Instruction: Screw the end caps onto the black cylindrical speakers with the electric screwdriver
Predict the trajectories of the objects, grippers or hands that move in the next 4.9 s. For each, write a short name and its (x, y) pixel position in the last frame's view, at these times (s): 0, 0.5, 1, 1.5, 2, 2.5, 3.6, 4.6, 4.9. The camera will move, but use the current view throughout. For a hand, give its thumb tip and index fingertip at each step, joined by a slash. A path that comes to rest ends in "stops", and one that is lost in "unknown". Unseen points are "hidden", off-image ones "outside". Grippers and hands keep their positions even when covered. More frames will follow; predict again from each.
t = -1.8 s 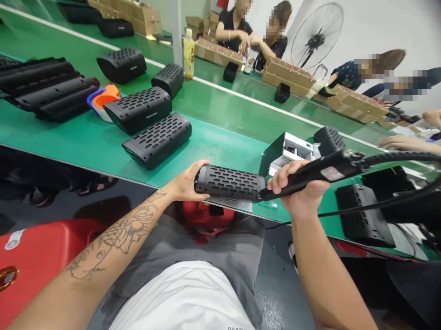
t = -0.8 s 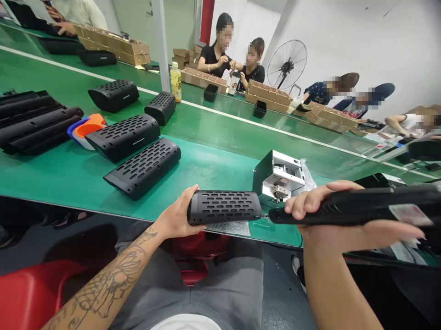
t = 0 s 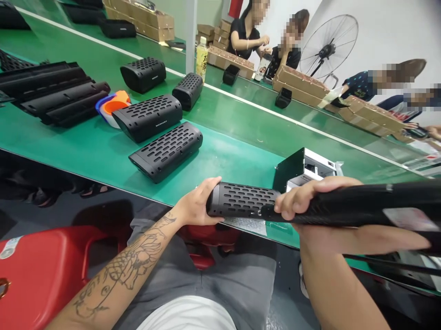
black electric screwdriver: (358, 206) (326, 208) (338, 207) (368, 191) (373, 249) (276, 196) (265, 194) (370, 193) (424, 225)
black cylindrical speaker: (244, 202) (243, 204) (237, 200) (242, 202) (247, 202) (232, 200) (220, 198) (259, 215) (244, 198)
left hand: (222, 218)/(222, 178) (224, 223)/(223, 179) (219, 216)/(220, 180) (218, 213)/(220, 179) (224, 218)/(223, 180) (228, 220)/(224, 181) (224, 216)/(218, 185) (246, 222)/(270, 204) (237, 213)/(250, 183)
right hand: outside/(327, 191) (349, 241)/(286, 204) (391, 247)/(302, 198) (407, 187)/(355, 181) unknown

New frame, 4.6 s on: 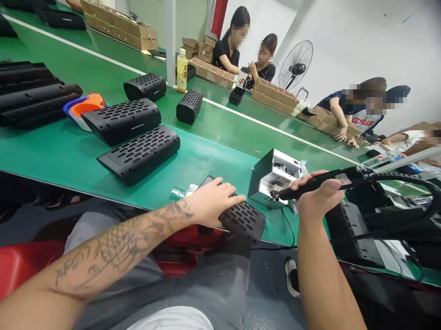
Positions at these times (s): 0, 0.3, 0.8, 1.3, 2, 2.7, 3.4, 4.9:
black electric screwdriver: (322, 183) (356, 204) (306, 195) (298, 194) (323, 184) (277, 192) (263, 192) hidden
black cylindrical speaker: (236, 214) (222, 198) (222, 197) (223, 197) (225, 202) (220, 203) stops
left hand: (223, 222)/(246, 202) (215, 214)/(227, 184) (217, 214)/(229, 183) (219, 215)/(230, 182) (231, 199)/(229, 182) (225, 188)/(219, 192) (224, 188)/(218, 195) (211, 220)/(215, 220)
right hand: (341, 177)/(312, 177) (395, 211)/(330, 189) (330, 207)/(283, 190) (317, 211)/(272, 194) (347, 176)/(312, 177) (288, 202)/(253, 186) (266, 217)/(238, 196) unknown

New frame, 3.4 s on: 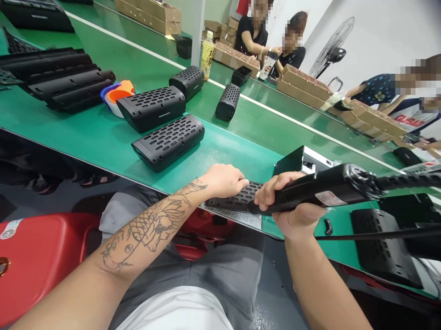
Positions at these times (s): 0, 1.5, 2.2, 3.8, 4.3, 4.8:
black electric screwdriver: (314, 191) hidden (308, 215) hidden outside (367, 186)
black cylindrical speaker: (240, 196) (244, 196) (239, 200) (240, 155) (291, 121) (289, 135)
black cylindrical speaker: (228, 102) (228, 102) (228, 102) (228, 102) (228, 102) (282, 104)
left hand: (248, 182)/(239, 188) (236, 212)/(239, 213) (223, 217)/(237, 185) (225, 177)/(216, 150) (283, 134)/(271, 122) (249, 113)/(236, 107)

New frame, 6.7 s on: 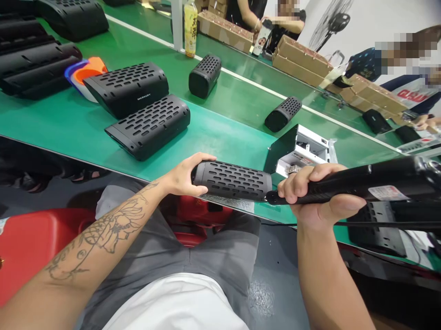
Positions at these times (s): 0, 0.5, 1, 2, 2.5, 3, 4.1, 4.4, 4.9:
black electric screwdriver: (351, 184) (381, 158) (390, 194) (313, 176) (380, 152) (375, 180) (252, 173) (343, 182) (363, 166)
black cylindrical speaker: (233, 181) (238, 183) (239, 183) (235, 183) (240, 183) (243, 183) (232, 181) (235, 186) (238, 195)
left hand: (203, 187)/(214, 160) (212, 191)/(217, 159) (212, 196)/(216, 160) (215, 198)/(216, 157) (216, 198)/(216, 158) (218, 199)/(217, 160) (221, 201)/(217, 158) (227, 217)/(201, 187) (237, 219)/(255, 185)
right hand: (363, 201)/(307, 183) (419, 145)/(369, 148) outside/(389, 163) (294, 196)/(272, 178) (385, 135)/(362, 142) outside/(382, 160) (217, 188)/(221, 173) (425, 188)/(312, 164) (383, 153)/(343, 158)

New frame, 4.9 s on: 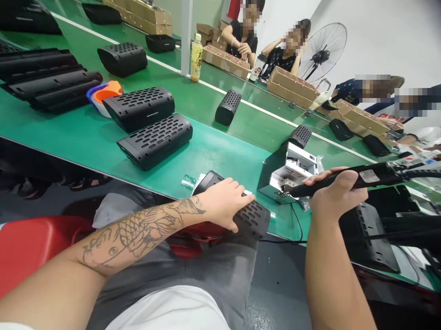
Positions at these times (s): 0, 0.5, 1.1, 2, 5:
black electric screwdriver: (341, 181) (347, 203) (313, 187) (343, 178) (234, 171)
black cylindrical speaker: (234, 206) (226, 187) (227, 187) (231, 192) (215, 196)
left hand: (232, 230)/(250, 197) (233, 208)/(246, 176) (235, 207)/(247, 176) (250, 194)/(243, 174) (236, 179)/(231, 184)
right hand: (355, 170)/(325, 173) (385, 214)/(326, 185) (303, 190)/(286, 185) (339, 165)/(329, 170) (205, 177)/(215, 172)

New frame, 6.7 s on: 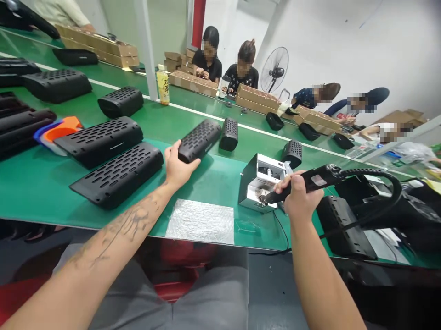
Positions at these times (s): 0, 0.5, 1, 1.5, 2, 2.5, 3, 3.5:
black electric screwdriver: (302, 183) (341, 199) (359, 219) (340, 245) (281, 220) (276, 221) (320, 183) (296, 183)
black cylindrical speaker: (199, 141) (199, 129) stops
black cylindrical speaker: (229, 134) (229, 134) (215, 138) (198, 219) (201, 220) (201, 219) (212, 215) (210, 214)
left hand: (195, 163)/(179, 142) (225, 142)/(215, 122) (212, 152)/(198, 136) (163, 243)/(177, 203) (165, 246)/(179, 205) (165, 245)/(178, 203) (178, 237)/(191, 198) (185, 236)/(186, 200)
right hand: (291, 174)/(291, 179) (338, 200)/(323, 191) (358, 216)/(338, 205) (345, 251)/(312, 222) (263, 218)/(260, 213) (256, 229)/(255, 221) (307, 173)/(306, 174) (292, 175)/(292, 179)

